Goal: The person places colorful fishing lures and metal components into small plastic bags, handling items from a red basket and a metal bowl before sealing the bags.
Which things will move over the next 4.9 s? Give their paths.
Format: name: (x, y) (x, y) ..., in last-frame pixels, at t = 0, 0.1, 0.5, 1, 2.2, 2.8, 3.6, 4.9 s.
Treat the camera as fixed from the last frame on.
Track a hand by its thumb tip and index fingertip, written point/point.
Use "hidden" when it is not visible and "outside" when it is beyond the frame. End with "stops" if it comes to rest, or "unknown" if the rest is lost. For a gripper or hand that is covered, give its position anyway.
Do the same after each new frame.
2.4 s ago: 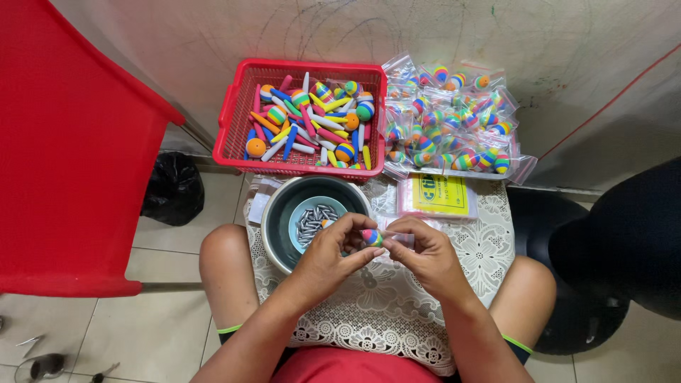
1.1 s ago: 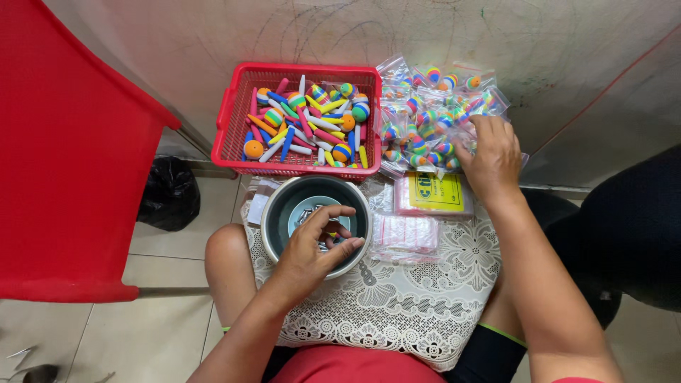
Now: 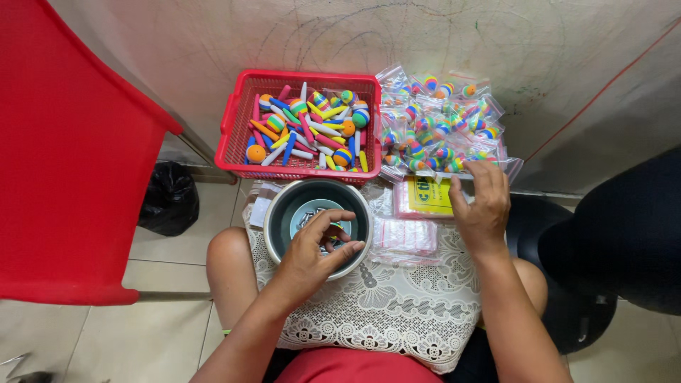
rainbow striped oval lure: (333, 233) (333, 233) (333, 231) (335, 233) hidden (330, 221) (323, 213) (323, 213)
left hand: (359, 245)/(353, 217) (358, 245)/(353, 216) (348, 235)/(344, 223) (332, 243)/(328, 238) (324, 243)/(321, 217) (330, 242)/(322, 217) (407, 296)/(408, 267) (402, 295)/(403, 259)
right hand: (456, 177)/(463, 164) (453, 178)/(461, 166) (433, 202)/(433, 194) (375, 240)/(375, 235) (334, 234)/(328, 221) (397, 257)/(401, 236) (421, 249)/(417, 248) (413, 254)/(414, 244)

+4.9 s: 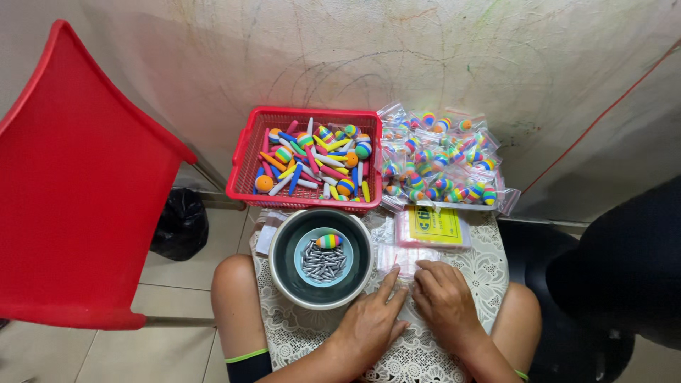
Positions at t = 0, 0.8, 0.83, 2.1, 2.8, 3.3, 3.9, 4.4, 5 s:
small clear zip bag: (417, 259) (412, 261) (410, 262) (428, 243) (428, 243) (418, 244) stops
left hand: (405, 325)/(406, 288) (409, 314)/(409, 287) (409, 313)/(408, 288) (409, 318)/(408, 284) (409, 327)/(408, 288) (406, 332)/(407, 298) (404, 334)/(405, 302) (404, 336)/(406, 299) (405, 335)/(402, 311)
right hand: (415, 283)/(416, 273) (412, 284)/(412, 277) (411, 285)/(411, 277) (447, 259)/(448, 258) (444, 261)/(446, 256) (435, 261)/(437, 259) (431, 262)/(432, 259) (428, 261)/(432, 258) (427, 257)/(421, 253)

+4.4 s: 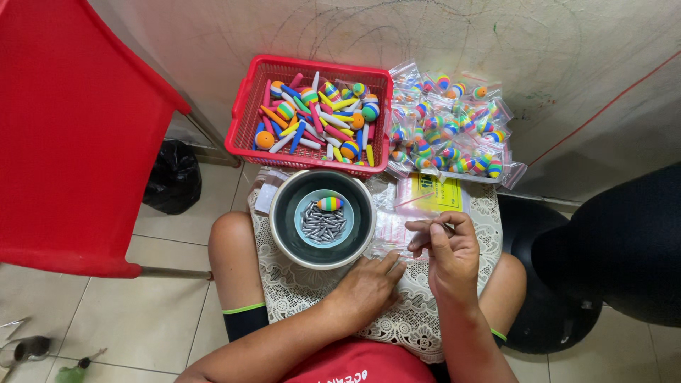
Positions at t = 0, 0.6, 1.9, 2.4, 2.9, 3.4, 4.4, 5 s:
small clear zip bag: (419, 210) (423, 207) (433, 224) (432, 210) (431, 205) (375, 218) (358, 226) (369, 231)
left hand: (400, 297)/(405, 264) (402, 296)/(401, 275) (398, 300)/(395, 282) (399, 301)/(394, 283) (387, 271)/(374, 276) (370, 227)/(374, 226) (364, 233)/(361, 227) (381, 241)/(378, 219)
right hand: (434, 228)/(438, 225) (433, 224)/(428, 219) (428, 226)/(433, 226) (425, 229)/(431, 228) (420, 223)/(424, 216) (381, 237)/(382, 216) (395, 220)/(391, 233) (399, 216)/(398, 252)

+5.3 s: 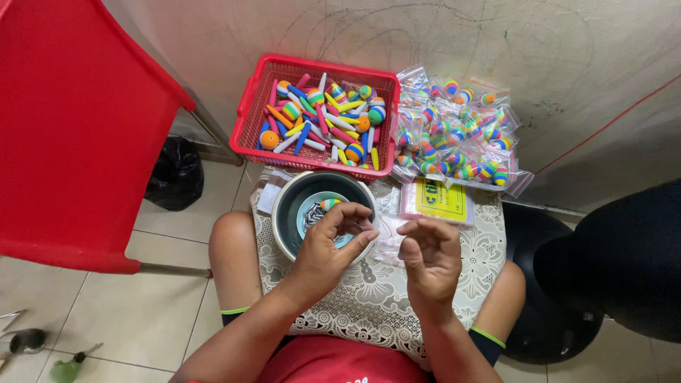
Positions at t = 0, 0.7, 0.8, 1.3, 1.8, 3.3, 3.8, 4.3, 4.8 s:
left hand: (376, 235)/(370, 215) (373, 243)/(367, 215) (369, 236)/(365, 216) (368, 237)/(358, 234) (366, 236)/(354, 241) (364, 247)/(352, 209) (371, 236)/(373, 213) (373, 238)/(373, 212) (376, 241)/(372, 219)
right hand: (407, 244)/(420, 227) (387, 240)/(392, 236) (390, 240)/(400, 233) (381, 243)/(382, 236) (383, 245)/(377, 238) (388, 243)/(380, 242) (382, 248)/(370, 242) (379, 252)/(369, 231) (372, 254)/(365, 235)

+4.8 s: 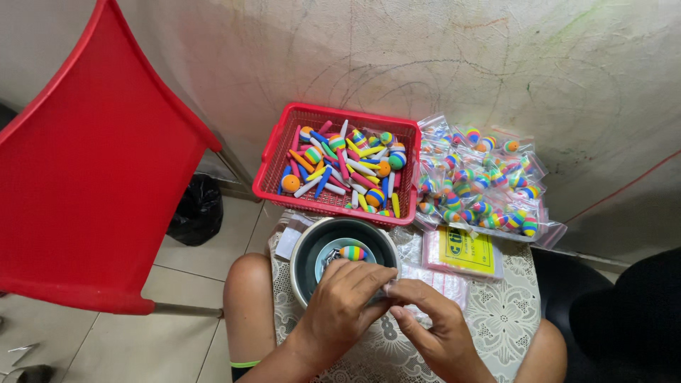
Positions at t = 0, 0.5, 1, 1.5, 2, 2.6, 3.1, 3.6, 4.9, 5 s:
small clear zip bag: (385, 292) (384, 288) (385, 291) (381, 290) (374, 290) (353, 275) (355, 277) (358, 274) stops
left hand: (398, 298)/(395, 274) (397, 301)/(390, 272) (397, 300)/(390, 263) (394, 298)/(392, 273) (393, 300)/(389, 272) (367, 281)/(360, 258) (370, 283)/(365, 261) stops
right hand: (393, 311)/(386, 290) (393, 309)/(385, 287) (397, 310)/(389, 292) (392, 305)/(384, 299) (398, 302)/(385, 294) (463, 251)/(454, 242) (409, 178)/(399, 172) (370, 205)/(370, 215) (359, 206)/(374, 210) (367, 207)/(367, 206)

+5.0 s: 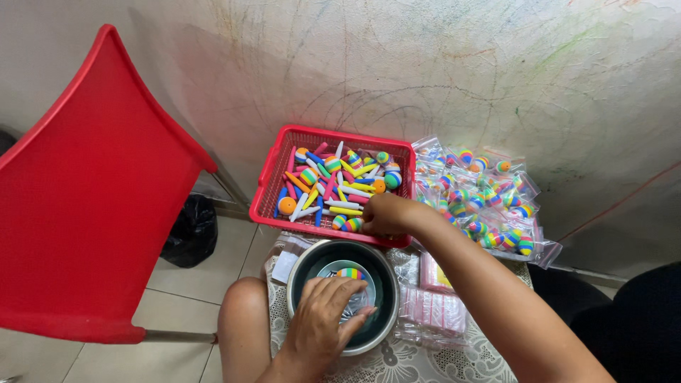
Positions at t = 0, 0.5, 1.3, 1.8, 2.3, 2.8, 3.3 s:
small clear zip bag: (359, 300) (359, 301) (366, 293) (367, 305) (381, 297) (380, 296) (379, 307)
rainbow striped oval lure: hidden hidden (396, 280) (382, 296) (369, 299) (363, 297) (365, 306)
left hand: (370, 309)/(365, 287) (371, 309)/(364, 288) (383, 298)/(373, 272) (394, 309)/(388, 280) (394, 322)/(372, 262) (384, 310)/(378, 284) (381, 313)/(377, 304)
right hand: (363, 229)/(363, 227) (358, 209)/(354, 208) (398, 292)/(405, 273) (376, 308)/(388, 291) (402, 304)/(386, 303) (392, 317)/(385, 309) (396, 324)/(395, 322)

